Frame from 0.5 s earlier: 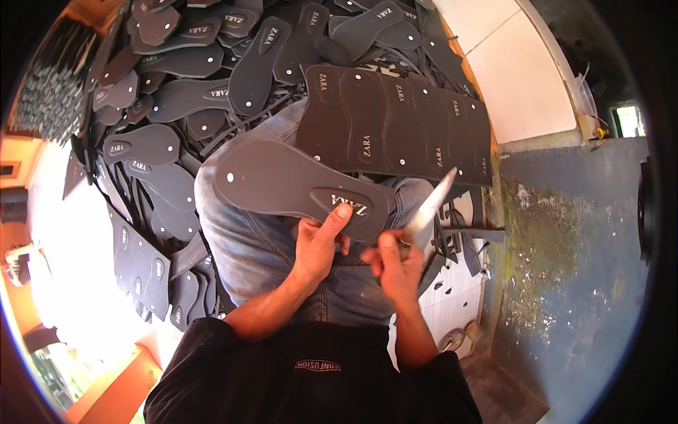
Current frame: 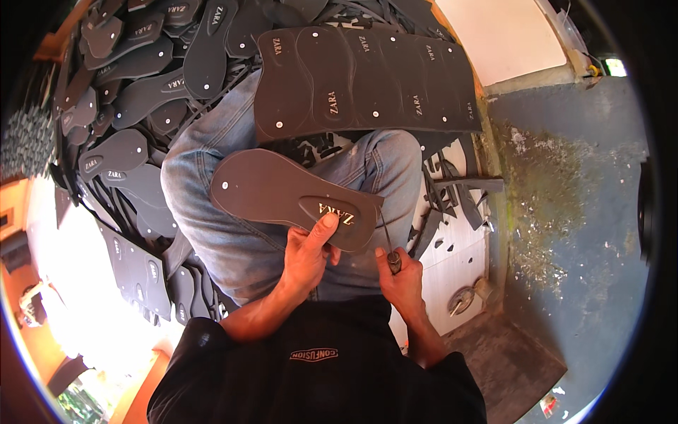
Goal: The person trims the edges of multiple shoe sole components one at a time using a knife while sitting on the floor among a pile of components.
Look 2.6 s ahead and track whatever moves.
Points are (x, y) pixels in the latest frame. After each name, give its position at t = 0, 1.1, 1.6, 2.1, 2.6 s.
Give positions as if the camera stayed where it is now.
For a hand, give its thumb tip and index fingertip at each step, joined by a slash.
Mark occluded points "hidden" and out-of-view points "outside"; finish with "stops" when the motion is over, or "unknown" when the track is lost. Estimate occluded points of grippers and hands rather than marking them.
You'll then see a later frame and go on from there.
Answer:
trimming knife: (388, 242) (378, 187) (363, 177) (282, 165) (263, 172)
long metal sharpening file: hidden (190, 181) (205, 159) (169, 154) (259, 149)
left hand: (329, 214)/(341, 217) (140, 110)/(142, 106) (210, 199)/(197, 188) (183, 199)/(190, 205) (237, 207)/(233, 195)
right hand: (380, 252)/(391, 267) (366, 211)/(376, 221) (355, 205)/(366, 206) (296, 201)/(294, 192) (284, 190)/(281, 201)

